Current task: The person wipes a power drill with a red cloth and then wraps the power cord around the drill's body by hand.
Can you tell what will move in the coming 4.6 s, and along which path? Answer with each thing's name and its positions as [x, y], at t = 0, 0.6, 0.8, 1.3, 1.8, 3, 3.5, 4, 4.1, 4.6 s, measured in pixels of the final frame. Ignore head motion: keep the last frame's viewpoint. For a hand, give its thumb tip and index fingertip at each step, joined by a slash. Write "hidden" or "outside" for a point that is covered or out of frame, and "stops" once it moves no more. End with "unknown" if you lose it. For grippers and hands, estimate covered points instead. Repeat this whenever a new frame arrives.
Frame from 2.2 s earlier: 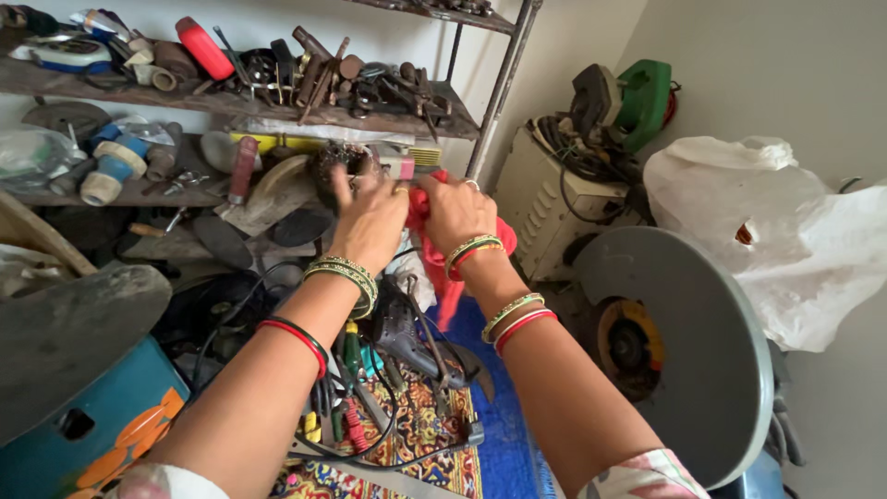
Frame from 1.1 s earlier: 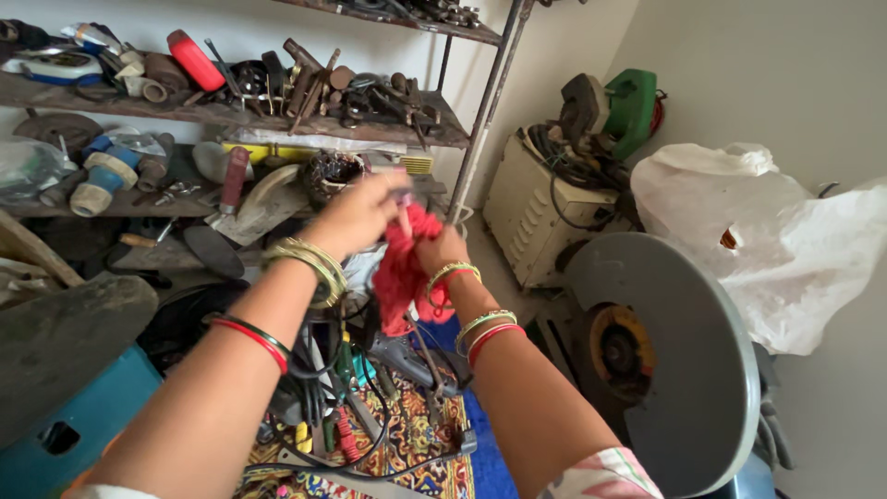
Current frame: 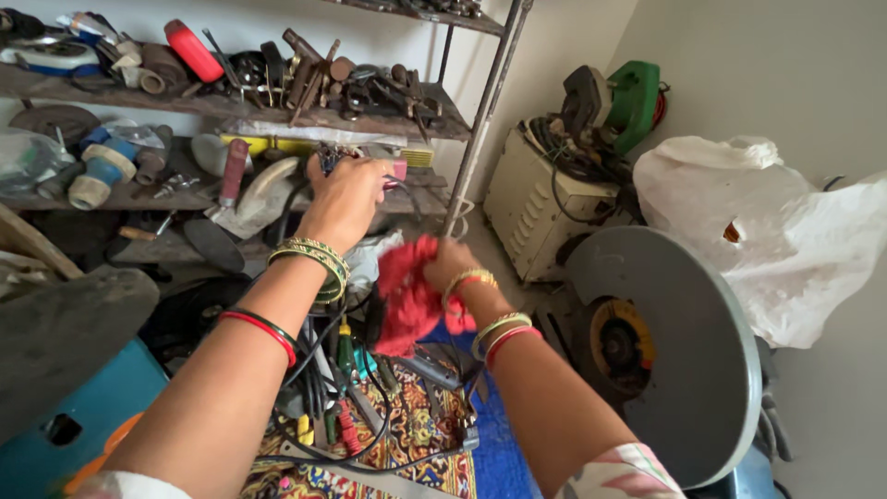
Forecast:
dark grey corded power drill: [395, 344] [395, 344] [395, 344] [367, 280] [361, 278] outside hidden hidden hidden hidden
red cloth: [410, 291] [416, 303] [400, 312] [375, 306] [387, 313] [454, 177] [358, 96] [479, 105] [467, 103] [490, 114]
left hand: [366, 186]/[392, 181] [341, 280]/[349, 271] [345, 265]/[348, 254] [348, 303]/[346, 293] [349, 310]/[354, 301] [418, 109]/[432, 133] [337, 56]/[397, 94] [430, 99]/[440, 162] [411, 79]/[424, 139] [423, 103]/[447, 144]
right hand: [431, 265]/[441, 256] [427, 272]/[445, 265] [402, 277]/[423, 278] [343, 354]/[384, 293] [364, 331]/[408, 307] [460, 78]/[472, 123] [348, 134]/[358, 70] [493, 84]/[495, 71] [463, 75]/[480, 82] [565, 45]/[544, 62]

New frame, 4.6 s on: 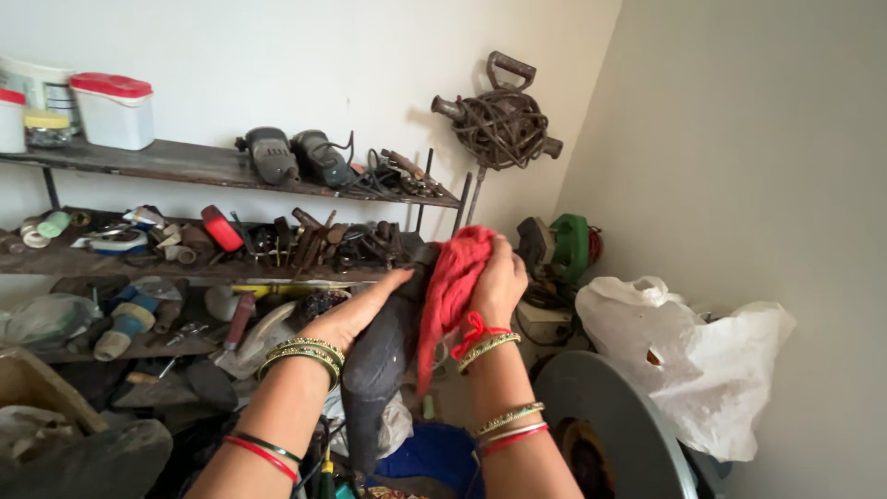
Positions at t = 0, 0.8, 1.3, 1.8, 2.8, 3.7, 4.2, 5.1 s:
dark grey corded power drill: [381, 347] [389, 339] [353, 303] [338, 294] [353, 269] [366, 279] [324, 249] [285, 182]
red cloth: [452, 284] [402, 251] [389, 265] [374, 271] [410, 469] stops
left hand: [404, 268]/[424, 291] [383, 248]/[408, 292] [302, 257]/[350, 257] [309, 265]/[336, 251] [281, 274]/[339, 288] [389, 316]/[371, 290] [316, 239]/[358, 249] [323, 212]/[253, 206]
right hand: [504, 228]/[493, 233] [418, 247]/[410, 232] [381, 300]/[382, 270] [380, 304]/[386, 270] [438, 277]/[446, 266] [403, 237]/[426, 228] [400, 283]/[396, 294] [359, 345]/[364, 342]

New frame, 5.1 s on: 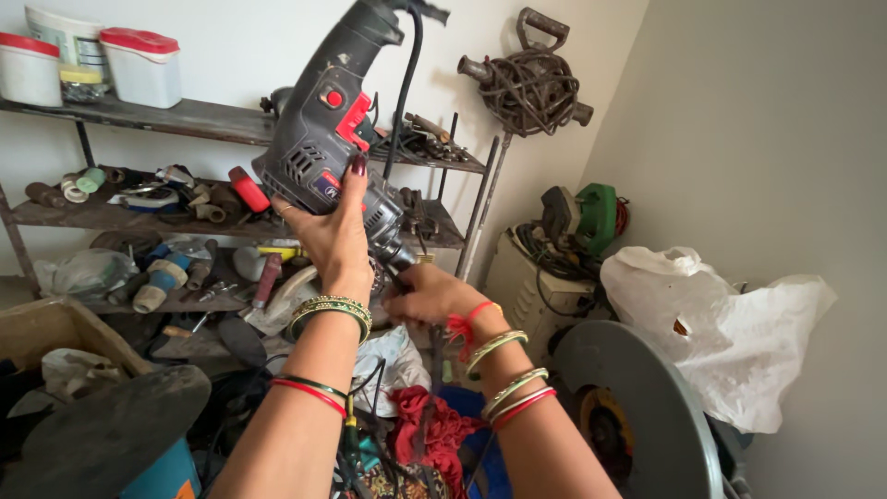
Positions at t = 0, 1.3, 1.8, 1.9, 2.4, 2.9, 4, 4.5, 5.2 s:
dark grey corded power drill: [322, 139] [367, 223] [351, 233] [352, 231] [395, 223] [361, 196] [270, 174] [339, 211] [355, 263]
left hand: [356, 173]/[286, 168] [365, 244]/[333, 210] [340, 261]/[336, 225] [347, 254]/[345, 219] [393, 221]/[399, 242] [347, 191]/[364, 199] [275, 192]/[218, 209] [344, 226]/[300, 210] [343, 280]/[340, 253]
right hand: [387, 306]/[392, 305] [480, 242]/[480, 219] [487, 254]/[481, 254] [500, 227]/[492, 238] [474, 206]/[437, 243] [428, 235]/[407, 269] [375, 301]/[387, 283] [446, 273]/[459, 269] [478, 273]/[467, 273]

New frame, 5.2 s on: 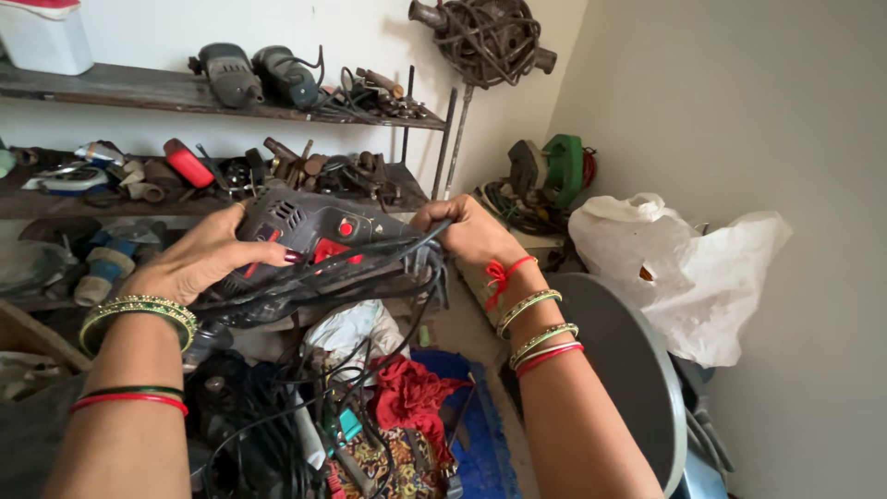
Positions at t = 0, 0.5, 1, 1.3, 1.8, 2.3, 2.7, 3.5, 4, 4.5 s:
dark grey corded power drill: [298, 238] [332, 229] [348, 195] [321, 209] [326, 223] [303, 175] [312, 225] [328, 245] [335, 237] [331, 201]
left hand: [284, 257]/[283, 229] [309, 239]/[322, 228] [325, 188]/[338, 196] [312, 217]/[311, 216] [319, 230]/[313, 234] [297, 182]/[294, 176] [304, 238]/[298, 220] [324, 259]/[322, 243] [333, 250]/[328, 234] [335, 209]/[325, 200]
right hand: [435, 241]/[423, 242] [430, 176]/[420, 175] [395, 212]/[386, 229] [473, 193]/[473, 208] [464, 211]/[463, 211] [447, 220]/[451, 229] [484, 206]/[479, 202] [512, 181]/[495, 213] [479, 204]/[457, 214] [412, 212]/[394, 237]

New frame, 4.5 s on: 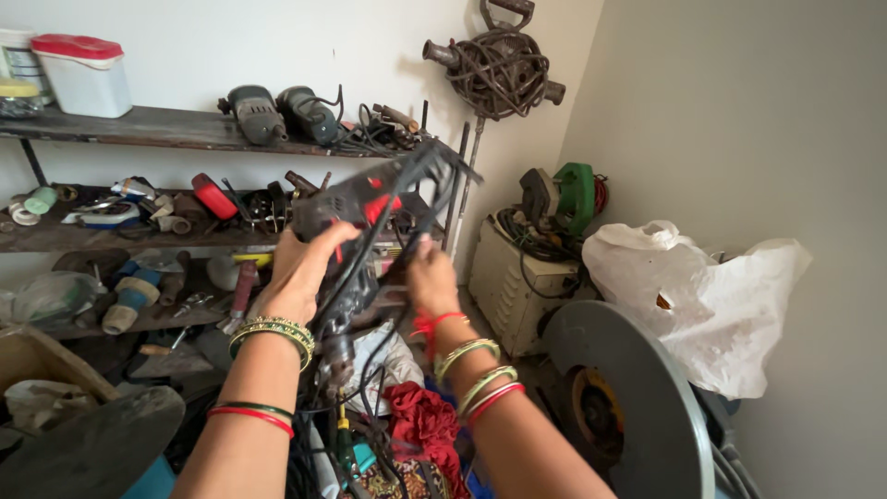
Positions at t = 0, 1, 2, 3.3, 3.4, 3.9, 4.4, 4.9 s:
dark grey corded power drill: [351, 225] [233, 172] [351, 227] [363, 219] [360, 223] [342, 178] [274, 164] [238, 157]
left hand: [354, 233]/[344, 224] [245, 192]/[186, 238] [348, 256]/[304, 187] [365, 240]/[349, 220] [365, 238]/[356, 218] [339, 185]/[325, 179] [273, 163]/[243, 176] [259, 174]/[189, 221]
right hand: [427, 234]/[410, 258] [345, 301]/[341, 328] [434, 260]/[452, 256] [508, 182]/[496, 201] [508, 193]/[495, 202] [397, 233]/[390, 240] [381, 246]/[374, 260] [419, 235]/[360, 295]

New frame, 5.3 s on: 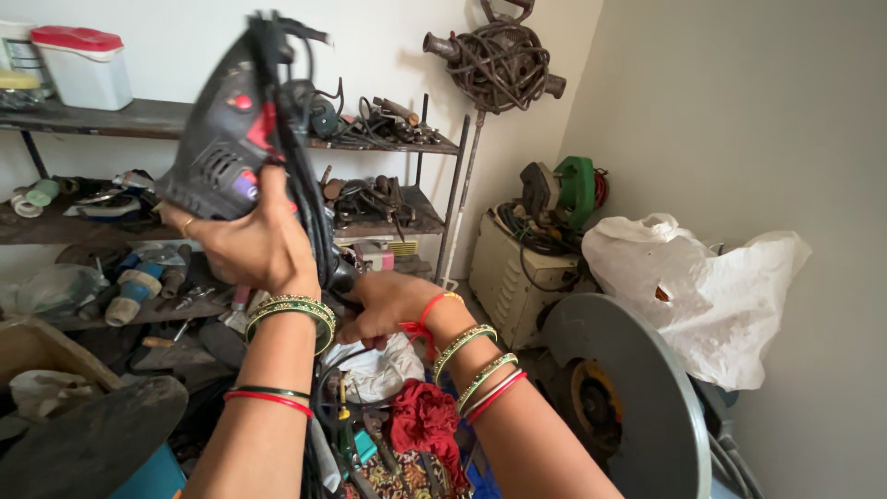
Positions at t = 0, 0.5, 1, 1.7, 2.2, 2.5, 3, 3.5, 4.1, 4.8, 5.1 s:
dark grey corded power drill: [243, 152] [299, 139] [343, 220] [346, 213] [366, 194] [374, 172] [345, 151] [345, 152] [314, 144] [339, 172] [358, 200]
left hand: [265, 171]/[157, 196] [314, 158]/[202, 121] [344, 249]/[297, 177] [343, 239]/[332, 178] [372, 220]/[360, 175] [379, 179]/[362, 159] [352, 162]/[305, 127] [357, 154]/[311, 138] [337, 159]/[231, 145] [335, 177]/[266, 160] [372, 202]/[306, 166]
right hand: [345, 339]/[362, 336] [387, 287]/[384, 278] [450, 237]/[443, 210] [489, 200]/[483, 203] [500, 187]/[487, 192] [425, 232]/[416, 242] [454, 225]/[445, 239] [438, 260]/[425, 274] [343, 354]/[377, 385] [413, 275]/[411, 279] [447, 258]/[449, 262]

